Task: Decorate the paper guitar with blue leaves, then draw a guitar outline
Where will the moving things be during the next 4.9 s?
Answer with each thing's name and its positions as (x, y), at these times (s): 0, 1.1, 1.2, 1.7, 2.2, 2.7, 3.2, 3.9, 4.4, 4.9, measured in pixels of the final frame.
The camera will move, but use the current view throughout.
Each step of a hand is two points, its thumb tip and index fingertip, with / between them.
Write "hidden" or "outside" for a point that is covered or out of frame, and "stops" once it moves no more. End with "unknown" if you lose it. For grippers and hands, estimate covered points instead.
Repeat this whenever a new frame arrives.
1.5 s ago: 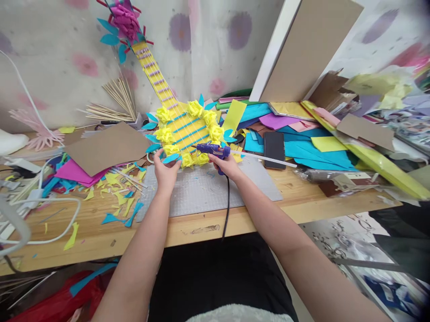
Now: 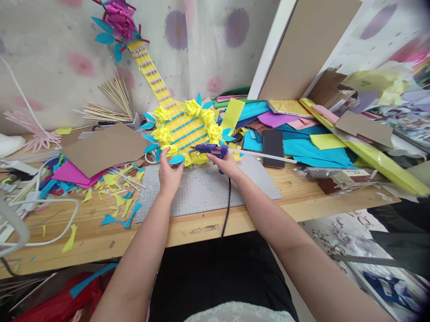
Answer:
purple hot glue gun: (213, 151) (261, 137) (264, 142) (253, 154) stops
blue paper leaf: (176, 160) (153, 157) (146, 155) (151, 167) (152, 169) (154, 169) (155, 169) (161, 166) (164, 165) (164, 163)
left hand: (184, 162)/(170, 148) (163, 157)/(145, 147) (156, 157)/(138, 149) (162, 173)/(151, 160) (162, 176)/(152, 160) (162, 175)/(154, 159) (164, 175)/(155, 160) (170, 171)/(156, 159) (173, 168)/(155, 153) (173, 164)/(155, 155)
right hand: (206, 154)/(209, 157) (249, 140)/(250, 147) (253, 144)/(256, 152) (244, 158)/(252, 156) (200, 162)/(204, 163) (178, 155)/(179, 155) (184, 156)/(183, 158) stops

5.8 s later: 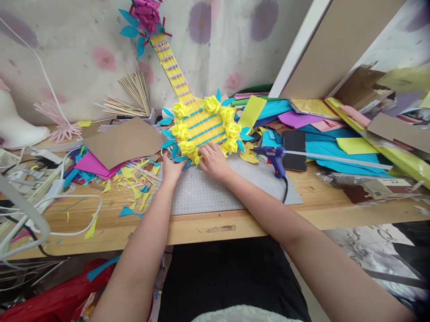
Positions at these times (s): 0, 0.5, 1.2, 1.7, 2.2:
left hand: (186, 160)/(170, 150) (182, 161)/(163, 151) (186, 171)/(184, 145) stops
right hand: (202, 159)/(196, 156) (210, 160)/(202, 157) (222, 158)/(217, 153) stops

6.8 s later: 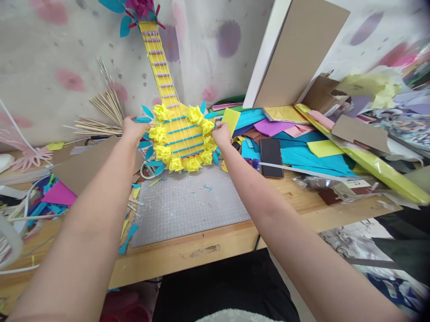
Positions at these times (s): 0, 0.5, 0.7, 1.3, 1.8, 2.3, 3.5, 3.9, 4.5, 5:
right hand: (215, 133)/(217, 127) (213, 135)/(215, 128) (214, 134)/(216, 129) (202, 163)/(194, 154) (203, 164)/(198, 152) stops

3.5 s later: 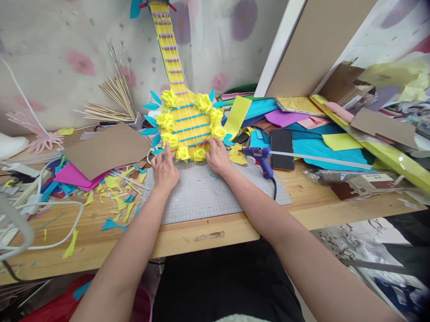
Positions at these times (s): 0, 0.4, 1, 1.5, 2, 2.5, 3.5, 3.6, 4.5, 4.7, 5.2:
left hand: (172, 167)/(166, 140) (172, 166)/(166, 140) (172, 165)/(165, 139) (171, 165)/(164, 139) (172, 166)/(166, 139) (172, 166)/(168, 140) (169, 165)/(160, 138) (169, 165)/(160, 139) (163, 157)/(144, 139) (168, 152)/(144, 135) (173, 150)/(147, 134)

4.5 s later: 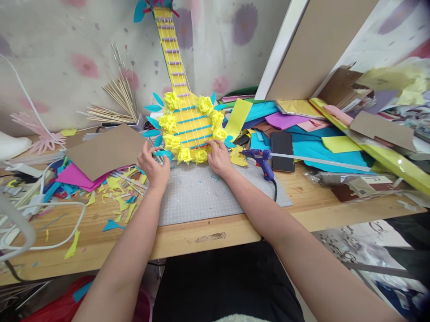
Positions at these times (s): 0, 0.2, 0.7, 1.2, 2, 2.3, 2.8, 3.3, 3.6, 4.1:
left hand: (165, 158)/(146, 141) (170, 153)/(147, 136) (174, 151)/(149, 136) (174, 151)/(151, 137) (177, 151)/(152, 137) (177, 151)/(153, 137) (175, 152)/(153, 137) (163, 153)/(142, 138) (147, 159)/(135, 144) (139, 159)/(132, 152)
right hand: (211, 153)/(206, 142) (210, 153)/(206, 142) (210, 152)/(205, 142) (209, 152)/(205, 143) (209, 153)/(205, 142) (209, 153)/(205, 143) (208, 154)/(206, 142) (209, 153)/(205, 142) (209, 154)/(204, 143) (223, 139)/(221, 132)

